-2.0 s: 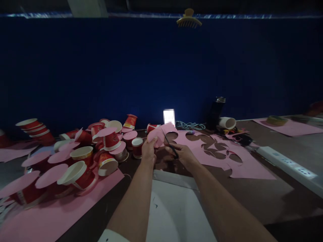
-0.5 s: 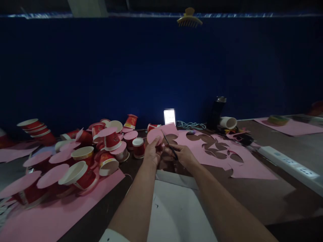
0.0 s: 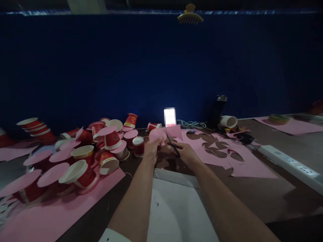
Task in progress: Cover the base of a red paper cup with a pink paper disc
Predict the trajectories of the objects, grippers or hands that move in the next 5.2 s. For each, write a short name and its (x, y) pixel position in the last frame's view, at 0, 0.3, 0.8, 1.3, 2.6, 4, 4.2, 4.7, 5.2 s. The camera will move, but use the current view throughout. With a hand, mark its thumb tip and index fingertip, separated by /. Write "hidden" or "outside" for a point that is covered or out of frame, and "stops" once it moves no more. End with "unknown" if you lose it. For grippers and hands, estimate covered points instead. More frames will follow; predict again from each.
pink paper scrap: (174, 132) (174, 132) (172, 133) (171, 137) (170, 138) (170, 155) stops

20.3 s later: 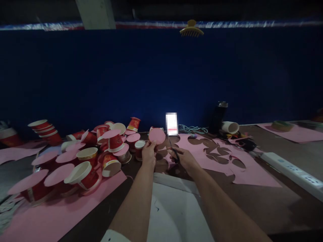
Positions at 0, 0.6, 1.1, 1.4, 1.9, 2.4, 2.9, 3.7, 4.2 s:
pink paper disc: (157, 136) (159, 136) (160, 136) (162, 136) (162, 137) (161, 138) (156, 138) (163, 141) (167, 142)
black-handled scissors: (174, 151) (173, 151) (168, 153) (169, 153) (169, 153) (168, 153) (177, 160) (181, 151) (180, 149)
right hand: (169, 151)/(168, 148) (167, 154)/(166, 150) (163, 158)/(161, 153) (164, 156)/(162, 152) (164, 156)/(162, 152) (164, 156)/(161, 153) (174, 162)/(178, 157) (183, 153)/(184, 151) (182, 153)/(182, 152)

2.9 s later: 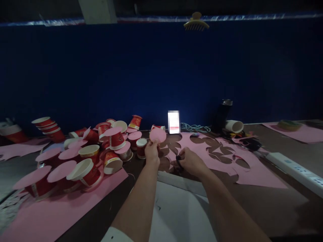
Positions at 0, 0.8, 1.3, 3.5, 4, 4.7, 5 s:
pink paper disc: (158, 136) (165, 139) (169, 140) (167, 143) (166, 149) (165, 150) (167, 150)
black-handled scissors: (179, 159) (183, 150) (182, 148) hidden hidden hidden (189, 142)
purple glue stick: (195, 135) (195, 135) (195, 135) (180, 136) (181, 135) (185, 140) (181, 144)
left hand: (159, 138)/(156, 141) (167, 141)/(163, 143) (170, 143)/(167, 144) (166, 146)/(166, 147) (163, 147)/(158, 143) (158, 148)/(160, 146) (165, 156)/(165, 155)
right hand: (176, 161)/(180, 156) (185, 151)/(186, 150) (184, 151)/(184, 150) (180, 141)/(181, 142) (180, 139)/(181, 141) (180, 143)/(179, 141) (175, 148)/(176, 147)

